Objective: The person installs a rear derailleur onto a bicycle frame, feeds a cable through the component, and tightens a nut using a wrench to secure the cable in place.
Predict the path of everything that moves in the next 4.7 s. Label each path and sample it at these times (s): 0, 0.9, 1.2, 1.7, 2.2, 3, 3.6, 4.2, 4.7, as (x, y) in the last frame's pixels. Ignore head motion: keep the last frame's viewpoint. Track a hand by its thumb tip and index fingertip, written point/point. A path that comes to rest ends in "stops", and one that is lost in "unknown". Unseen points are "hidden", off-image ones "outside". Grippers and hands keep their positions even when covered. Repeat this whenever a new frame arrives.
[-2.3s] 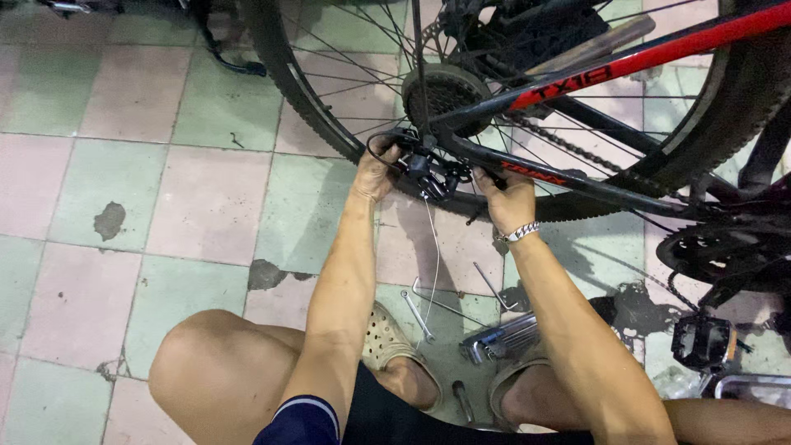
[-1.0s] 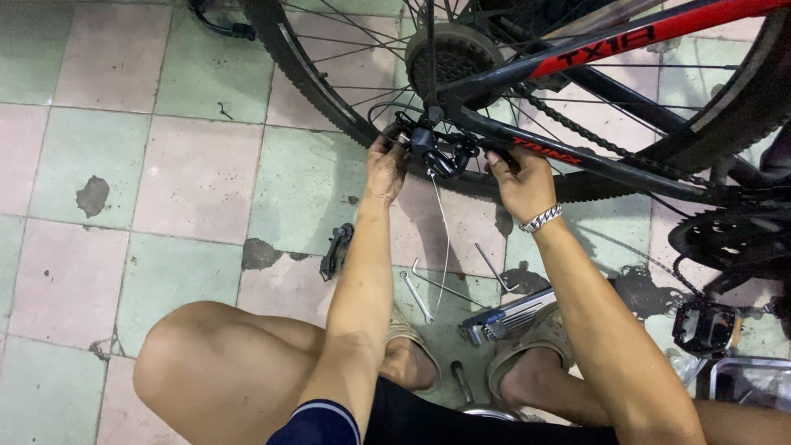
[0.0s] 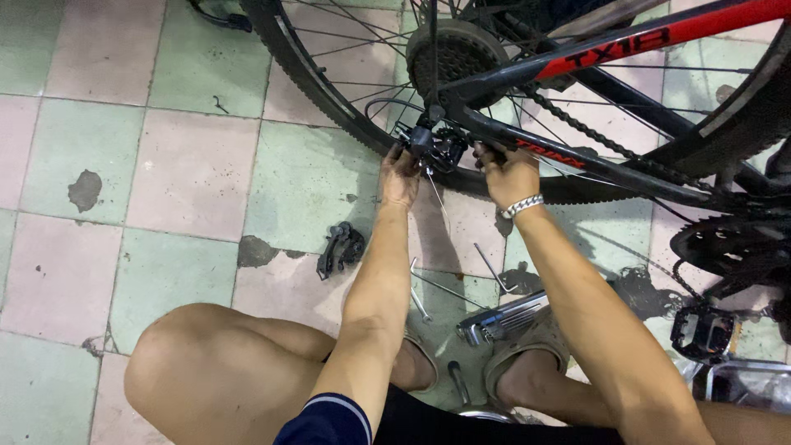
black rear derailleur: (435, 145) (435, 144) (436, 142) (444, 141) (443, 139) (441, 134) stops
left hand: (407, 151)/(403, 141) (407, 151)/(407, 141) (410, 149)/(409, 139) (409, 144)/(410, 135) (405, 136)/(407, 125) (414, 118)/(414, 105) (393, 137)/(400, 124) (433, 174)/(429, 166) (442, 178)/(439, 172)
right hand: (479, 147)/(481, 145) (475, 150)/(474, 139) (472, 146)/(474, 139) (458, 145)/(472, 145) (454, 142)/(467, 140) (459, 145)/(472, 141) (456, 142)/(476, 137) stops

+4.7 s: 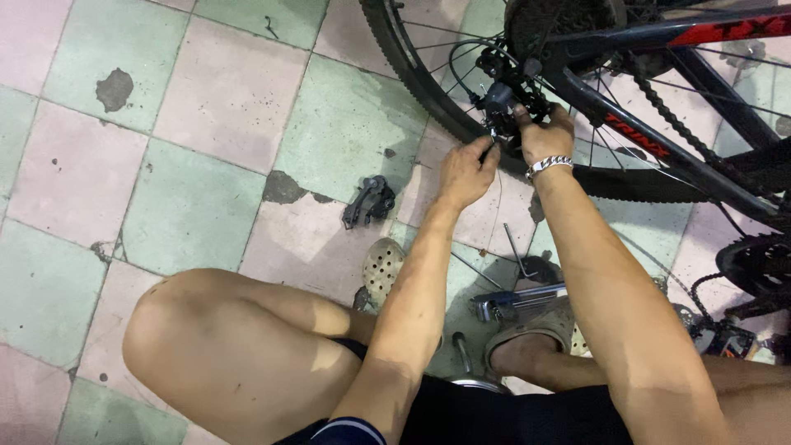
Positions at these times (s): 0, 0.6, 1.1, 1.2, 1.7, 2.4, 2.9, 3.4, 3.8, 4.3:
small silver wrench: (439, 273) (439, 273) (439, 273) (439, 273) (434, 267) (451, 123) (471, 135) (475, 130) (446, 98) (446, 114)
left hand: (498, 150)/(494, 144) (495, 150)/(491, 147) (435, 198)/(421, 197) (427, 225)/(418, 222) (430, 239)/(418, 238) (443, 122)/(436, 119) (469, 145)/(466, 132) (474, 138)/(469, 123) (431, 89)/(440, 105) (465, 124)/(467, 130)
right hand: (519, 109)/(539, 109) (520, 107)/(533, 111) (514, 110)/(533, 111) (515, 110)/(530, 110) (514, 107)/(531, 114) (513, 105)/(535, 109) (514, 106)/(532, 112) (515, 108)/(532, 108) (508, 108)/(525, 103) (510, 107)/(521, 109)

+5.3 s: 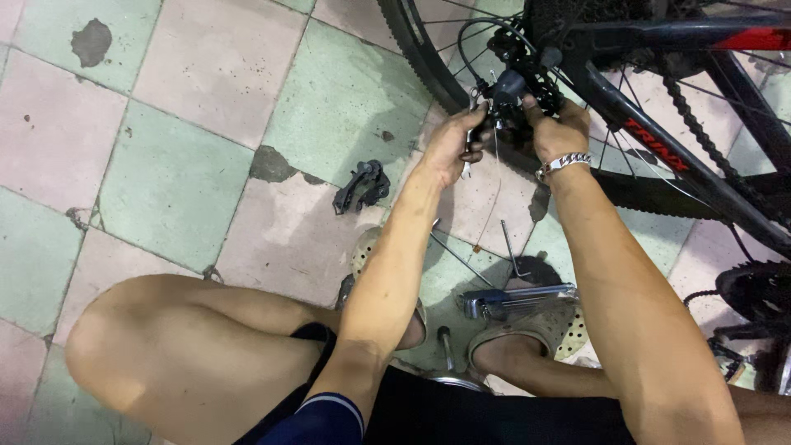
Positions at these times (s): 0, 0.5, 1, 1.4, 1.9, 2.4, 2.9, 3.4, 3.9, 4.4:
small silver wrench: (470, 133) (491, 144) (508, 152) (520, 157) (512, 164) (532, 174) (433, 104) (455, 72) (466, 101) (492, 154)
left hand: (480, 112)/(487, 115) (501, 144)/(494, 145) (496, 168)/(497, 142) (507, 172)/(510, 143) (507, 181)/(508, 155) (531, 193)/(528, 159) (437, 90)/(431, 99) (458, 61)/(453, 54) (475, 102)/(469, 97) (496, 171)/(483, 148)
right hand: (525, 99)/(537, 102) (528, 104)/(541, 105) (527, 102)/(538, 99) (534, 102)/(530, 109) (524, 102)/(520, 126) (521, 105)/(525, 134) (528, 98)/(541, 124) (524, 98)/(537, 124) (522, 101)/(529, 127) (523, 101)/(530, 130)

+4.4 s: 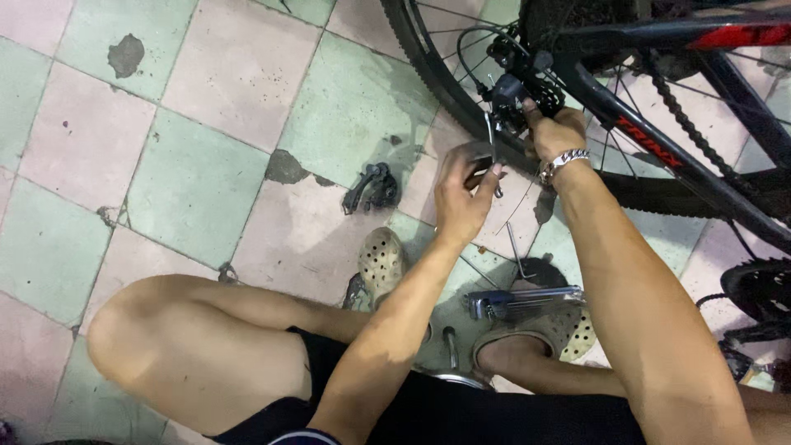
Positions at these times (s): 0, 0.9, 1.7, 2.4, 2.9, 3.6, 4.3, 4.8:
black rear derailleur: (518, 90) (515, 88) (514, 91) (519, 89) (518, 86) (519, 91) (526, 88) (533, 96)
small silver wrench: (493, 151) (473, 129) (486, 136) (481, 139) (489, 119) (489, 136) (467, 213) (467, 213)
left hand: (497, 167)/(485, 146) (460, 148)/(457, 155) (500, 166)/(480, 154) (480, 156)/(476, 160) (482, 130)/(471, 131) (484, 155)/(477, 156) (467, 111)/(453, 94) (516, 68)/(520, 55)
right hand: (526, 100)/(534, 129) (523, 99)/(531, 123) (525, 104)/(535, 131) (528, 101)/(540, 131) (528, 101)/(546, 132) (529, 105)/(550, 133) (597, 125)/(606, 127) (602, 132)/(607, 140)

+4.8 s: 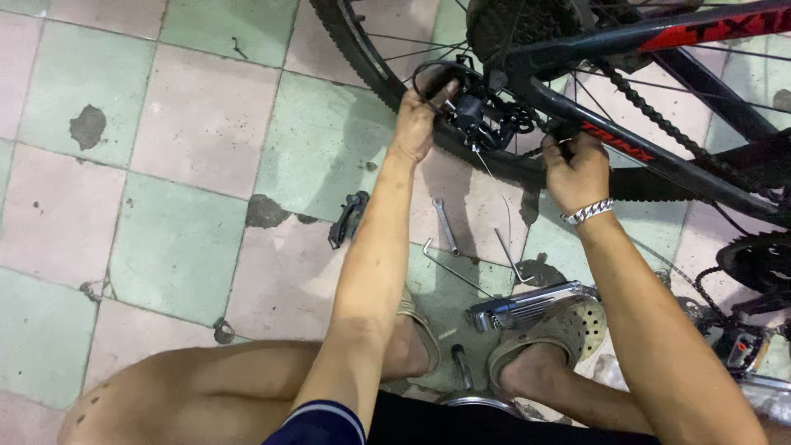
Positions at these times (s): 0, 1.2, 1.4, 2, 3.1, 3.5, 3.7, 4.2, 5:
black rear derailleur: (480, 111) (472, 126) (469, 128) (505, 127) (499, 138) (467, 142) (460, 142) (438, 128) (427, 116)
left hand: (457, 89)/(459, 76) (453, 142)/(454, 127) (450, 144)/(448, 128) (463, 141)/(470, 129) (466, 145)/(478, 136) (454, 147)/(463, 137) (447, 147)/(458, 142) (450, 144)/(468, 136) (460, 151)/(475, 139)
right hand: (548, 138)/(555, 144) (507, 154)/(511, 141) (496, 158)/(502, 147) (522, 163)/(507, 156) (518, 152)/(514, 152) (498, 153)/(500, 149) (496, 157)/(498, 150) (507, 152)/(499, 148) (493, 146)/(493, 142)

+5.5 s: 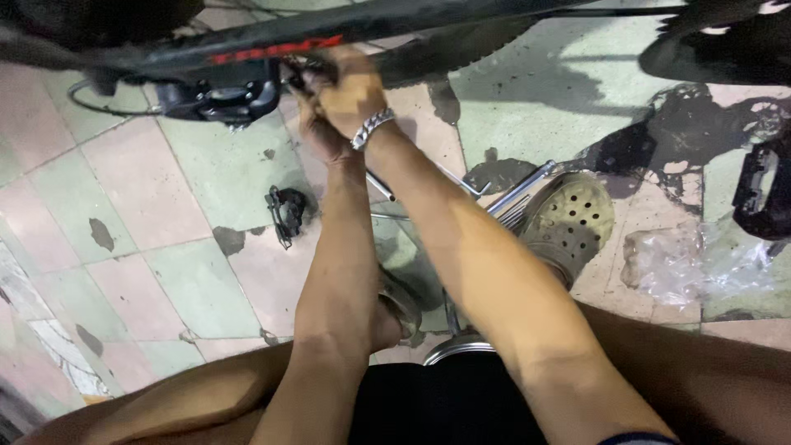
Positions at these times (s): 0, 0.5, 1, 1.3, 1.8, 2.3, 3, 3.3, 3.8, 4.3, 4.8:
black rear derailleur: (222, 98) (303, 85) (329, 85) (325, 96) (319, 102) (315, 102) (316, 92) (320, 93) (328, 97) stops
left hand: (305, 94)/(307, 67) (344, 98)/(346, 89) (337, 95)/(344, 79) (332, 96)/(345, 77) (341, 102)/(361, 85) (330, 100)/(339, 83) (334, 97)/(342, 82) (334, 99)/(341, 84) (332, 102)/(342, 83) (332, 98)/(337, 82) (337, 103)/(339, 87)
right hand: (314, 74)/(316, 53) (334, 79)/(334, 59) (352, 80)/(350, 66) (358, 79)/(354, 62) (323, 84)/(318, 55) (349, 81)/(346, 62) (340, 70)/(342, 50) (346, 77)/(345, 59) (355, 65)/(349, 62) (367, 74)/(361, 68) (352, 83)/(353, 69)

